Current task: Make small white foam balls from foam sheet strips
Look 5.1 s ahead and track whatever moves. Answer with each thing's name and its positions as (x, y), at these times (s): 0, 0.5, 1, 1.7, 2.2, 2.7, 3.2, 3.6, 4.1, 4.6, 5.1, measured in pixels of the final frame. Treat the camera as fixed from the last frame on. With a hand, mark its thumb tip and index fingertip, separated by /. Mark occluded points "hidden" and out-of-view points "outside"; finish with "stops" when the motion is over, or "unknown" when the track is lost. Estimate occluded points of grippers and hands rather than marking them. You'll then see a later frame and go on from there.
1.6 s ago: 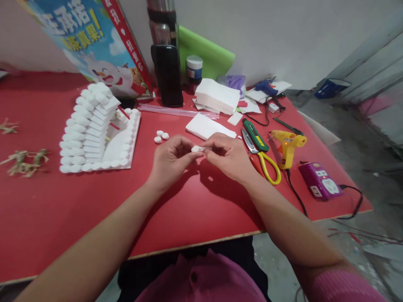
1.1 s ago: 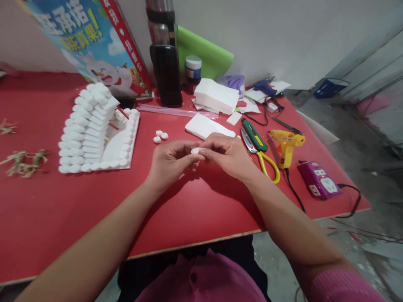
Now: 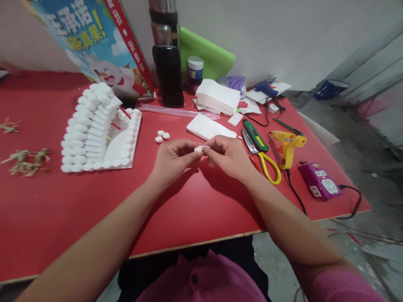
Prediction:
small white foam piece: (200, 148) (197, 145) (198, 150) (197, 143) (195, 143) (194, 142) (188, 137) (190, 141) stops
yellow hot glue gun: (288, 143) (288, 143) (288, 143) (288, 143) (288, 143) (264, 135) (241, 126) (226, 144) stops
left hand: (208, 152)/(203, 150) (203, 149)/(199, 145) (205, 155)/(196, 153) (201, 148)/(197, 146) (194, 148)/(195, 147) (195, 146)/(192, 147) (192, 141)/(189, 141) (196, 143)/(191, 141) (197, 144)/(193, 140) (194, 142)/(191, 141) (198, 145)/(193, 143)
right hand: (202, 149)/(203, 153) (200, 153)/(201, 153) (201, 157)/(197, 149) (206, 148)/(208, 145) (263, 143)/(272, 159) unknown

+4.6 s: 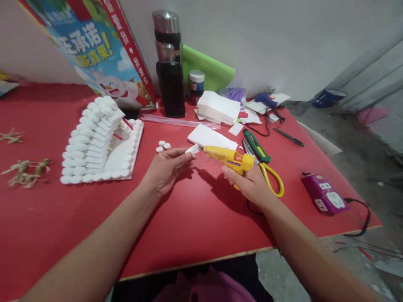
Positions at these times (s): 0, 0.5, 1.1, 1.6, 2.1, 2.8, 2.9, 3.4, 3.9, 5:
small white foam piece: (193, 150) (194, 152) (194, 151) (194, 152) (193, 149) (195, 151) (194, 151) (193, 150) (193, 150) (201, 158)
yellow hot glue gun: (231, 159) (229, 159) (226, 162) (232, 159) (230, 160) (234, 159) (233, 158) (231, 161) (230, 161) (288, 154)
left hand: (196, 154)/(192, 153) (200, 157)/(195, 154) (197, 156)/(194, 152) (195, 156)/(194, 155) (189, 153)/(187, 153) (191, 155)/(190, 156) (190, 155)/(189, 155) (188, 153)/(186, 154) (190, 154)/(187, 155) (203, 162)/(200, 160)
right hand: (221, 168)/(227, 178) (220, 168)/(220, 172) (218, 172)/(216, 170) (222, 168)/(229, 176) (221, 170)/(225, 177) (223, 168)/(230, 177) (223, 168)/(229, 177) (221, 170)/(222, 174) (221, 170)/(222, 173) (285, 165)/(294, 162)

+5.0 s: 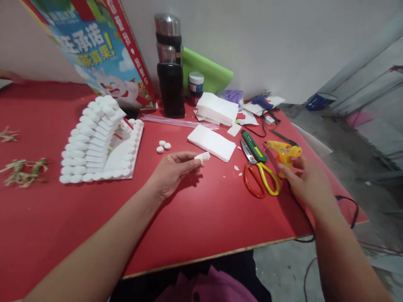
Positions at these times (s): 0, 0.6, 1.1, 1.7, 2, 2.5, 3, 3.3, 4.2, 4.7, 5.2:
left hand: (205, 161)/(201, 159) (206, 161)/(204, 160) (209, 163)/(202, 164) (210, 164)/(205, 164) (209, 166)/(204, 166) (207, 166)/(205, 167) (209, 164)/(207, 165) (210, 165)/(205, 166) (204, 165)/(193, 164) stops
right hand: (282, 164)/(289, 161) (215, 141)/(204, 154) (217, 146)/(204, 157) (213, 155)/(209, 160) (209, 160)/(208, 162) (208, 164)/(207, 163) (209, 164)/(209, 166) (209, 164)/(208, 166) (210, 166)/(199, 160) (201, 166)/(199, 161) (200, 164)/(203, 151)

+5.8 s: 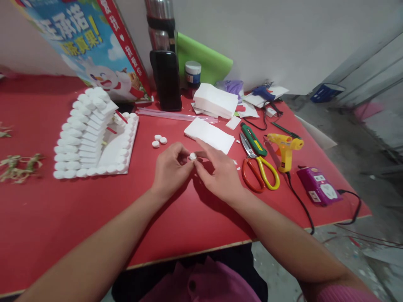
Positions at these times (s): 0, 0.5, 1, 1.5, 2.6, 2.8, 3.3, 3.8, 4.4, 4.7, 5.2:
small white foam piece: (193, 156) (195, 157) (197, 157) (195, 158) (195, 153) (195, 155) (194, 151) (198, 151) (202, 156) (202, 155) (202, 162)
scissors with red and yellow handles: (255, 159) (255, 159) (255, 159) (255, 159) (255, 159) (255, 159) (252, 162) (238, 173) (220, 173) stops
left hand: (192, 159)/(187, 161) (196, 159)/(189, 162) (196, 162)/(199, 155) (196, 162)/(196, 162) (201, 158)/(190, 153) (202, 158)/(190, 155) (196, 155)/(190, 150) (199, 156)/(192, 150) (204, 161)/(199, 155) stops
right hand: (198, 161)/(190, 138) (196, 161)/(193, 139) (198, 159)/(198, 139) (197, 160)/(203, 136) (234, 148)/(239, 160) (256, 166)/(262, 162) (256, 174)/(258, 161) (227, 188)/(235, 166) (209, 187)/(218, 168) stops

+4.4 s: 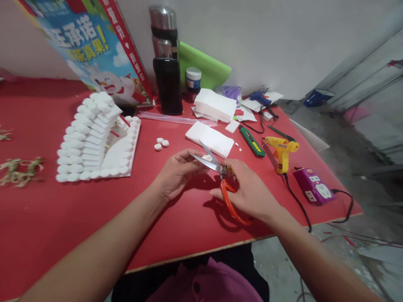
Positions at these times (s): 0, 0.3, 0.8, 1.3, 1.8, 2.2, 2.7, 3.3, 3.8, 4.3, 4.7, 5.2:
small white foam piece: (206, 158) (206, 157) (206, 164) (206, 161) (209, 162) (210, 162) (210, 167) (209, 162) stops
scissors with red and yellow handles: (225, 174) (223, 173) (222, 175) (224, 176) (222, 174) (225, 175) (226, 178) (231, 176) (227, 175) (246, 171) (259, 173) (229, 178)
left hand: (208, 162)/(202, 157) (207, 162)/(201, 159) (206, 162)/(200, 159) (207, 164)/(203, 160) (210, 167)/(206, 164) (212, 169)/(208, 166) (212, 169)/(209, 164) (210, 166)/(206, 159) (211, 170)/(207, 162) (211, 169)/(210, 159) (211, 165)/(208, 157) (209, 166)/(208, 160)
right hand: (212, 188)/(220, 170) (210, 186)/(219, 171) (210, 187)/(217, 172) (213, 188)/(219, 170) (208, 187)/(219, 173) (210, 189)/(221, 175) (213, 189)/(222, 173) (217, 192)/(226, 168) (219, 186)/(225, 168) (237, 178)/(240, 166) (251, 181)/(253, 169) (221, 189)/(228, 173)

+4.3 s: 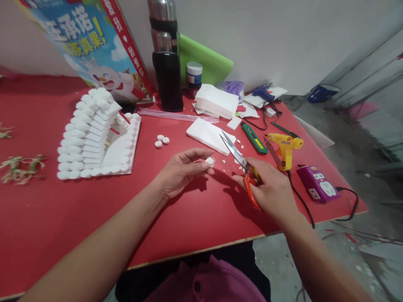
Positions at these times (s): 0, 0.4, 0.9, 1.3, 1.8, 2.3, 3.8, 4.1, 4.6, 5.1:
small white foam piece: (210, 161) (208, 159) (208, 159) (203, 157) (204, 156) (198, 151) stops
scissors with red and yellow handles: (247, 169) (261, 170) (230, 176) (244, 168) (253, 162) (257, 159) (257, 159) (257, 159) (257, 159) (252, 160)
left hand: (212, 166)/(211, 156) (211, 162)/(208, 154) (209, 164)/(208, 157) (207, 159)/(205, 158) (209, 159)/(205, 155) (199, 154)/(201, 150) (206, 154)/(200, 151) (205, 153)/(198, 150) stops
right hand: (238, 176)/(241, 163) (252, 178)/(255, 166) (222, 187)/(229, 170) (235, 176)/(241, 162) (250, 169)/(258, 158) (202, 155)/(200, 153) (211, 152)/(207, 151) (212, 147)/(207, 148) (272, 160)/(270, 159) (253, 174)/(259, 160)

